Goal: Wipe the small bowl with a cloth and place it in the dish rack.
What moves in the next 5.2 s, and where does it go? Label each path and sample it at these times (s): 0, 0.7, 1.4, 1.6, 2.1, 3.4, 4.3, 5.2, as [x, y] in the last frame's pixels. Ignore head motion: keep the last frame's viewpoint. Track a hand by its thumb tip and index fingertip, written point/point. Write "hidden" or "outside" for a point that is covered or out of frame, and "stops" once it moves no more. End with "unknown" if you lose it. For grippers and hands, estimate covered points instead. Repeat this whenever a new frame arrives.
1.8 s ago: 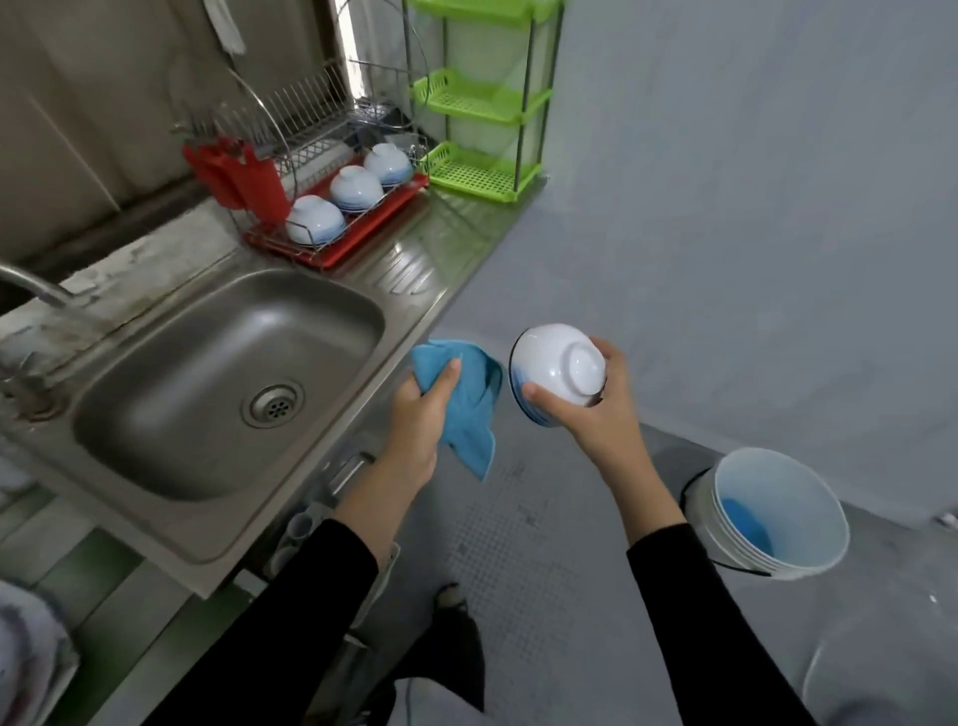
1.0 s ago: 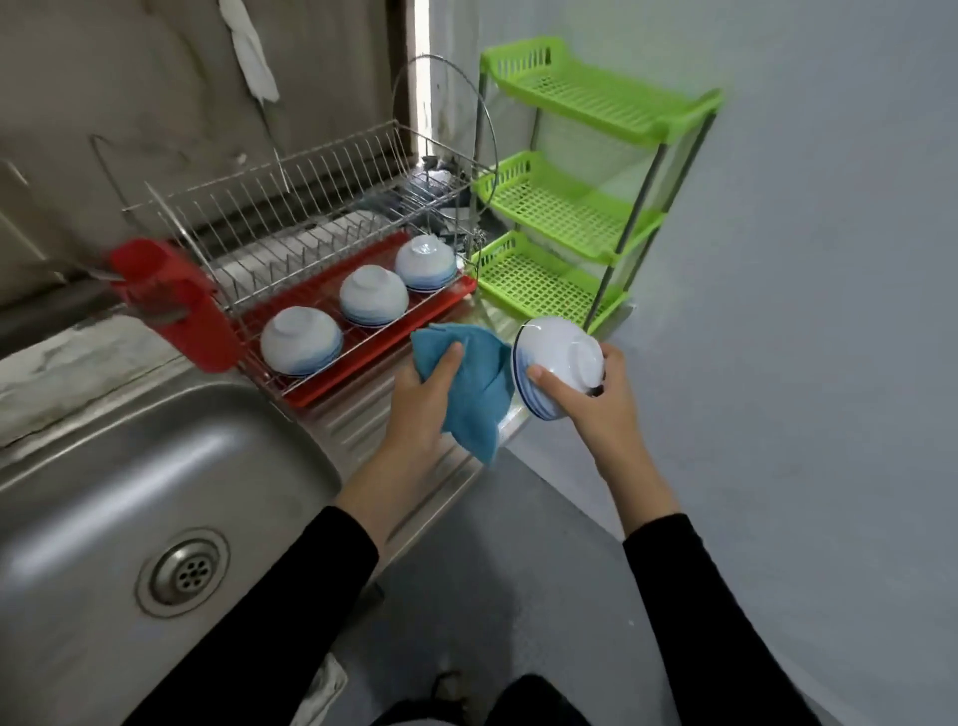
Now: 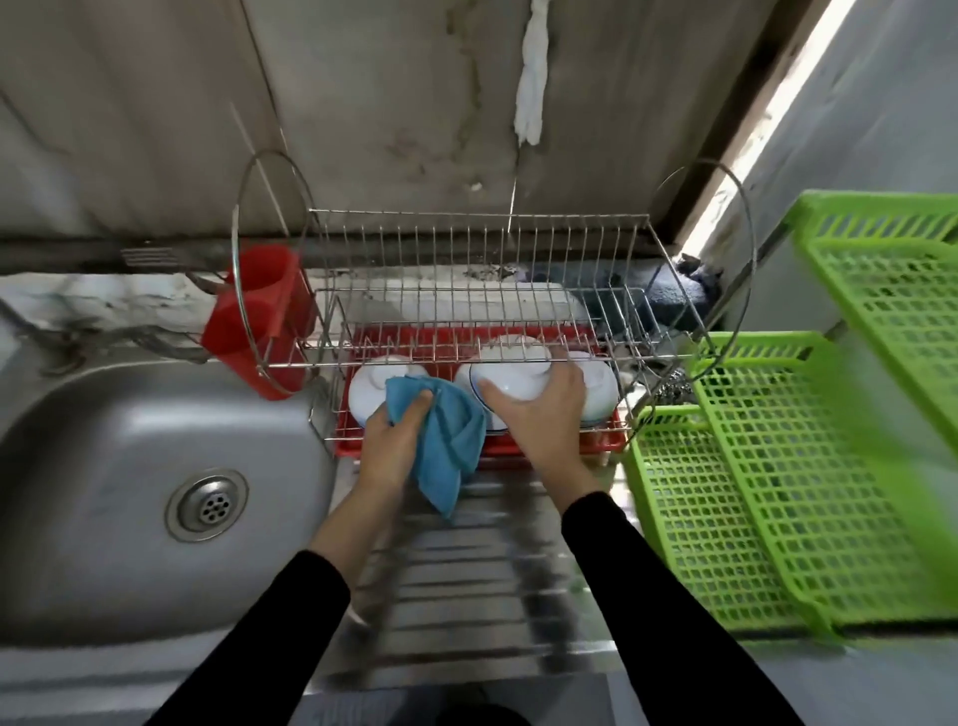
blue cloth: [445, 434] [443, 427] [365, 500] [265, 550] outside outside outside outside
small white bowl with blue rim: [510, 374] [507, 341] [497, 348] stops
left hand: [429, 387]/[433, 394] [426, 383]/[431, 391] [337, 456]/[343, 457] [223, 512]/[231, 512] outside outside outside outside
right hand: [478, 382]/[544, 361] [484, 325]/[544, 334] [449, 442]/[461, 430] [341, 488]/[350, 465] outside outside outside outside

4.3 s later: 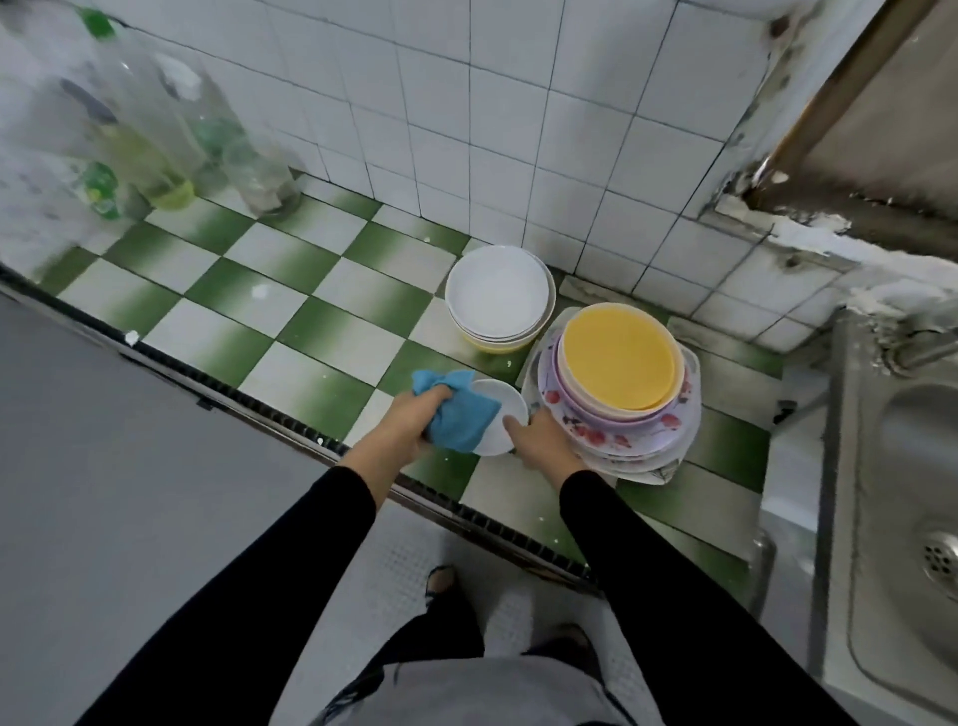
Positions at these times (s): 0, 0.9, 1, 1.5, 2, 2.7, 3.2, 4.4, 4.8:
blue cloth: [458, 410] [411, 350] [413, 332] [558, 291] [871, 410] outside outside [601, 301] [592, 340]
small white bowl with blue rim: [495, 416] [487, 400] [492, 391] [644, 373] outside outside outside [658, 361] [600, 340]
left hand: [454, 392]/[448, 395] [407, 316]/[408, 328] [411, 305]/[409, 310] [565, 280]/[558, 275] [902, 395]/[872, 387] outside outside [621, 315]/[609, 303] [604, 369]/[609, 341]
right hand: [502, 417]/[524, 418] [510, 421]/[539, 397] [510, 414]/[532, 396] [655, 405]/[661, 398] outside outside outside [725, 349]/[640, 332] [651, 337]/[588, 317]

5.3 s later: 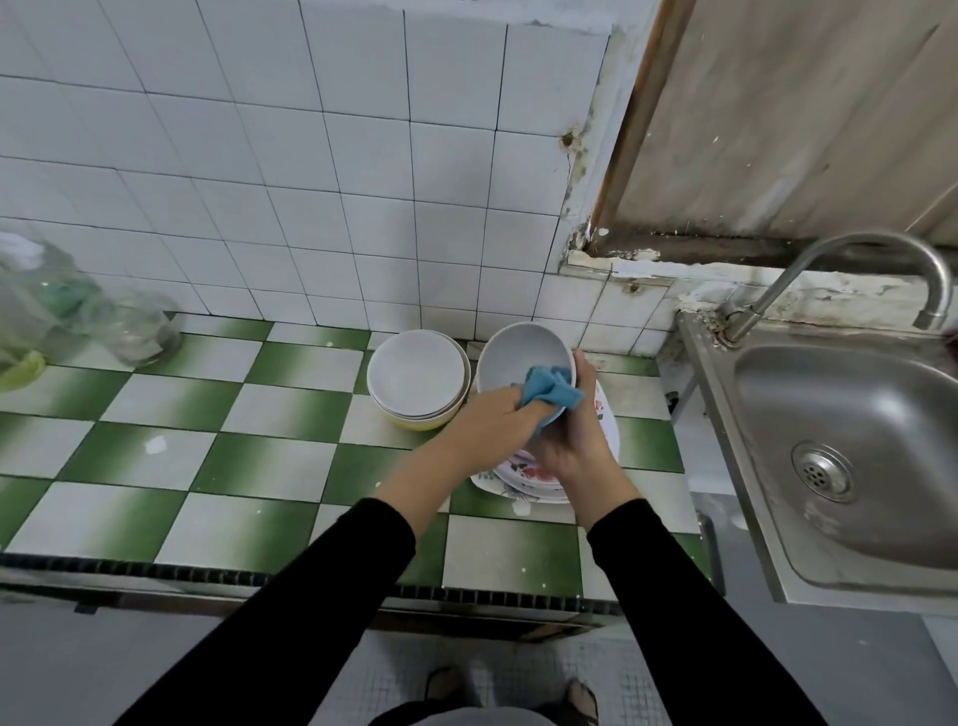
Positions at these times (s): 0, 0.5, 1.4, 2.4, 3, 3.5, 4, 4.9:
blue cloth: [548, 391] [509, 384] [497, 387] [561, 415] [497, 403] [535, 361] [557, 369] [533, 380]
small white bowl with blue rim: [525, 371] [522, 395] [511, 395] [553, 372] [566, 372] [568, 383] [563, 409] [563, 375]
left hand: [552, 395]/[548, 421] [524, 419]/[517, 367] [512, 420]/[504, 366] [560, 437]/[563, 402] [494, 385]/[496, 374] [549, 358]/[553, 347] [572, 376]/[572, 348] [550, 396]/[535, 347]
right hand: [562, 350]/[519, 366] [556, 376]/[505, 376] [541, 369]/[494, 373] [599, 360]/[535, 386] [614, 367]/[592, 357] [587, 364]/[570, 391] [579, 372]/[555, 390] [593, 360]/[566, 356]

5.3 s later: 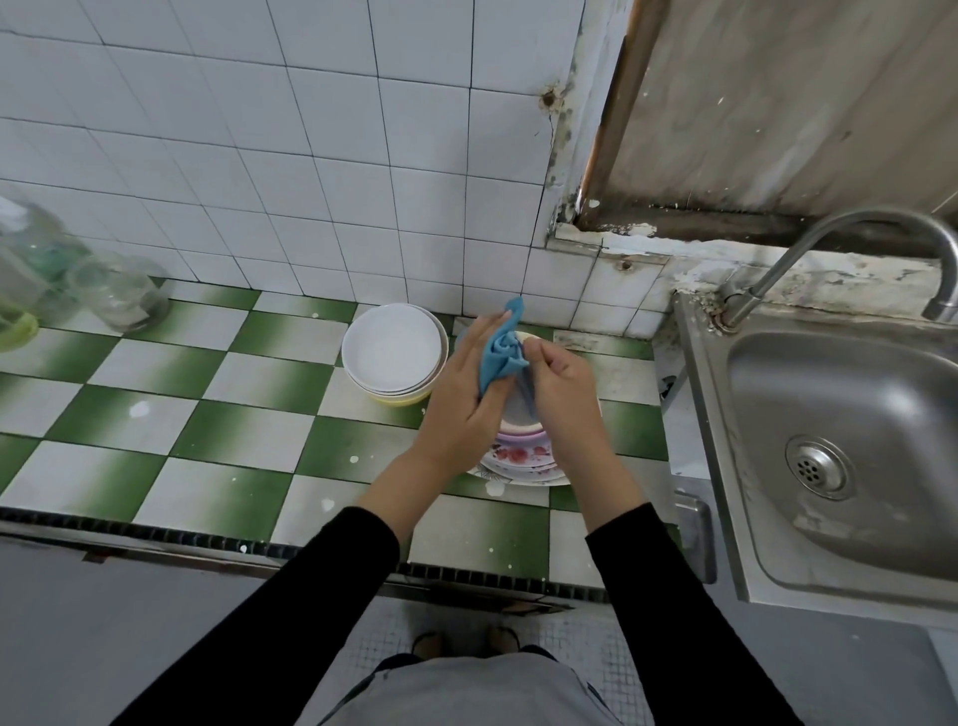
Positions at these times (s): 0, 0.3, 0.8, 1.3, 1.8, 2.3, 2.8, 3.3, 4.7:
blue cloth: [501, 350] [464, 341] [495, 380] [487, 336] [482, 362] [499, 361] [523, 404] [487, 383] outside
small white bowl with blue rim: [516, 389] [521, 370] [519, 368] [507, 382] [508, 408] [519, 380] [515, 377] [566, 377] outside
left hand: [510, 359]/[511, 317] [467, 325]/[481, 318] [509, 407]/[511, 349] [479, 342]/[488, 310] [493, 382]/[472, 338] [501, 392]/[501, 331] [535, 423]/[539, 416] [496, 388]/[500, 373] outside
right hand: [531, 336]/[506, 358] [567, 337]/[544, 340] [545, 350]/[521, 346] [530, 348]/[490, 373] [529, 361]/[496, 391] [544, 356]/[494, 369] [557, 355]/[519, 378] [593, 352]/[566, 354] outside

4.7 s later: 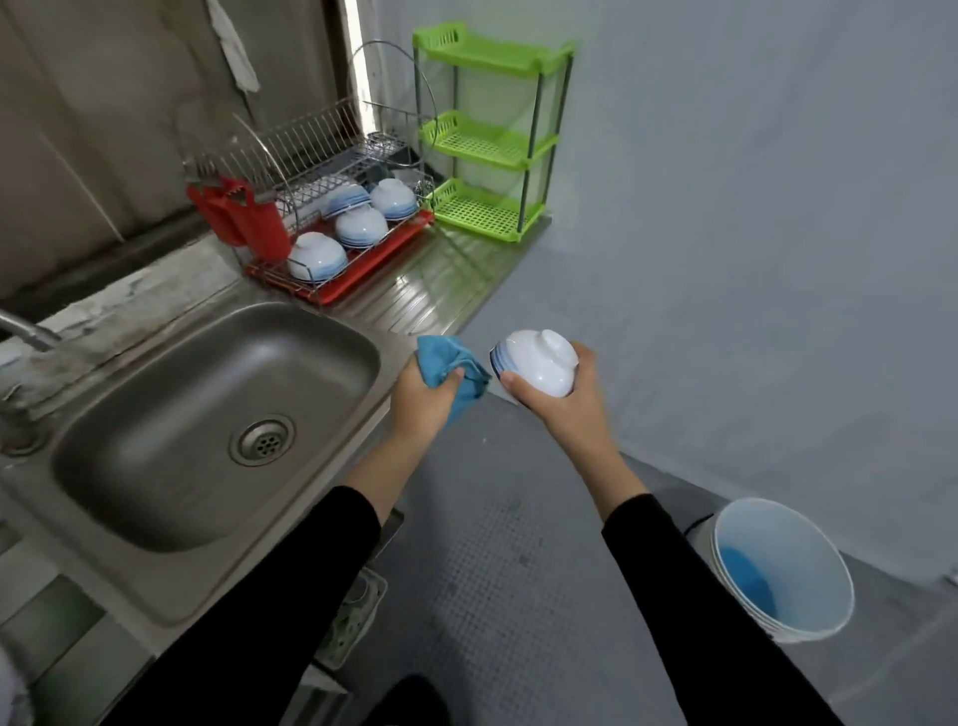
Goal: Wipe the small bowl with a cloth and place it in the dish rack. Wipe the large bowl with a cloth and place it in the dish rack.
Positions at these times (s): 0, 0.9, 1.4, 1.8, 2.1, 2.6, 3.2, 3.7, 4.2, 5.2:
blue cloth: [452, 371] [403, 235] [353, 254] [351, 261] [347, 263] [338, 267] [354, 286] [346, 377] [293, 712] outside
small white bowl with blue rim: [534, 365] [455, 207] [383, 220] [334, 216] [313, 220] [307, 220] [316, 221] [316, 221] hidden hidden
left hand: [460, 368]/[444, 356] [407, 232]/[395, 225] [357, 249]/[339, 247] [354, 255]/[336, 254] [348, 261]/[334, 257] [337, 262]/[323, 261] [358, 283]/[344, 283] [352, 374]/[332, 379] [313, 703]/outside outside
right hand: [505, 374]/[553, 341] [439, 219]/[462, 196] [375, 232]/[379, 204] [329, 226]/[334, 206] [304, 228]/[326, 222] [295, 222]/[312, 209] [359, 255]/[351, 253] [354, 347]/[346, 352] [293, 615]/[295, 606] outside

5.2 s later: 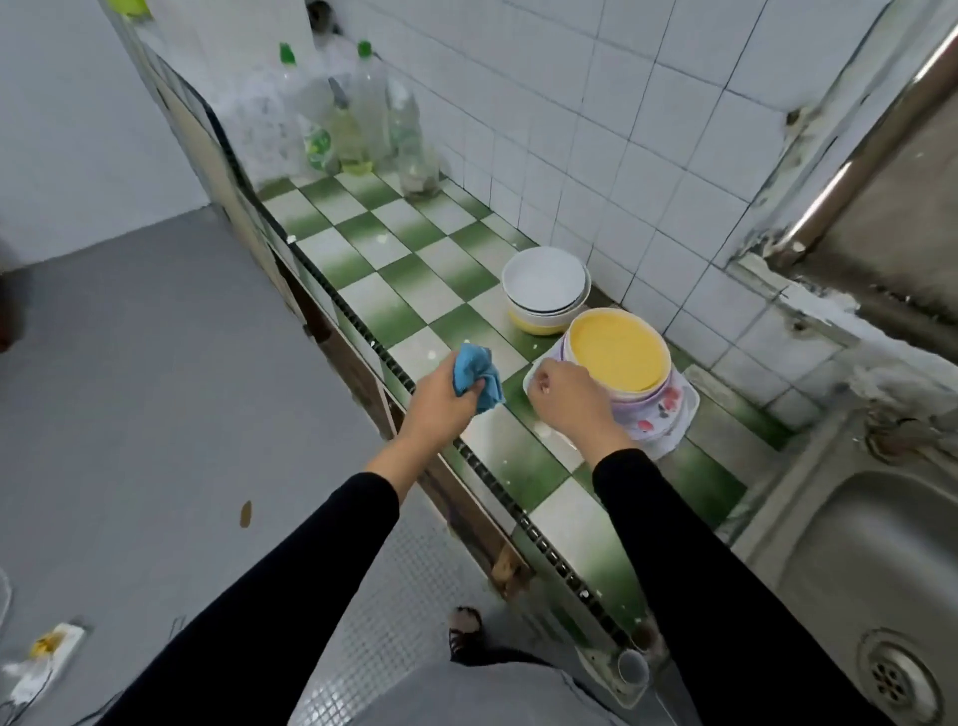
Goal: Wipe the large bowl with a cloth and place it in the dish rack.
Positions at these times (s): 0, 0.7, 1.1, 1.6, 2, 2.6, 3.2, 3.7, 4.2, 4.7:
blue cloth: [477, 374] [493, 251] [496, 229] [488, 235] [479, 241] [466, 249] [467, 245] [470, 239] stops
large white bowl: [543, 278] [543, 276] [548, 287] [545, 291] [526, 302] [507, 319] [505, 318] [505, 311] [518, 292] [538, 286]
stack of large white and yellow bowls: [545, 304] [538, 291] [540, 293] [538, 291] [519, 297] [496, 308] stops
left hand: [477, 380]/[476, 358] [496, 249]/[497, 239] [497, 228]/[502, 219] [489, 235]/[491, 228] [482, 239]/[483, 231] [470, 246]/[471, 240] [469, 241]/[471, 234] [471, 236]/[473, 228] [471, 232]/[470, 227] [479, 231]/[478, 225]
right hand: [538, 381]/[541, 388] [550, 287]/[575, 281] [567, 299]/[589, 295] [561, 315]/[583, 301] [549, 321]/[570, 303] [525, 338]/[554, 323] [544, 326]/[557, 322] [542, 314]/[562, 291] [553, 298]/[565, 289] [566, 299]/[579, 295]

